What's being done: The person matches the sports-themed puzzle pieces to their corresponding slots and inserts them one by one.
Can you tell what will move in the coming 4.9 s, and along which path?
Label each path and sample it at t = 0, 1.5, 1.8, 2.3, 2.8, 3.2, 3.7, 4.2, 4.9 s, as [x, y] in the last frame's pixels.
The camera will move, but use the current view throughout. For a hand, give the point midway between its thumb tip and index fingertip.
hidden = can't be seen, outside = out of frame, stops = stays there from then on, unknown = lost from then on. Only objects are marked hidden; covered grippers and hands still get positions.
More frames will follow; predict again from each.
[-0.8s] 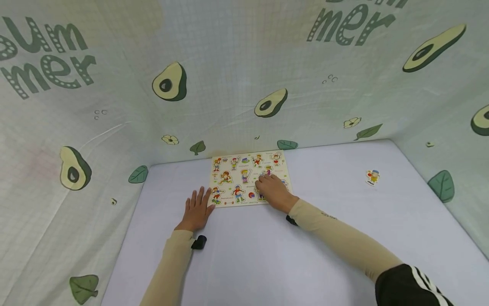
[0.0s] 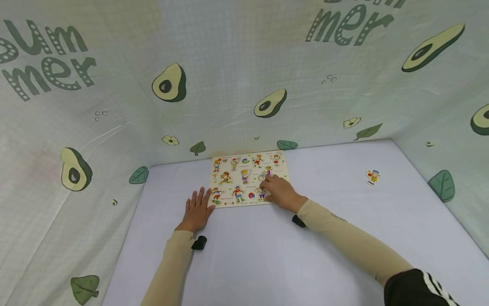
puzzle piece of blue-capped child with red ball: [373, 177] [373, 177] [373, 176] [372, 176] [372, 176] [371, 176] [356, 174] [336, 176] [309, 187]
right hand: [264, 196] [340, 179] [358, 179] [377, 179] [380, 178] [379, 177] [362, 172] [339, 175] [310, 185]

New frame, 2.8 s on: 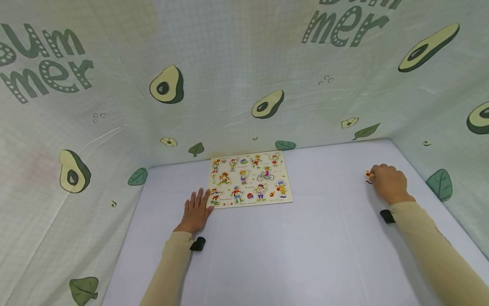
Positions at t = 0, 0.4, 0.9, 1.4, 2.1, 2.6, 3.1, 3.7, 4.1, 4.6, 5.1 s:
puzzle piece of blue-capped child with red ball: [370, 176] [369, 176] [354, 174] [333, 176] [307, 187] [295, 189] [284, 190] stops
right hand: [378, 177] [376, 177] [360, 172] [337, 175] [308, 185] [296, 187] [288, 187] [284, 189] [283, 189] [285, 188] [306, 185]

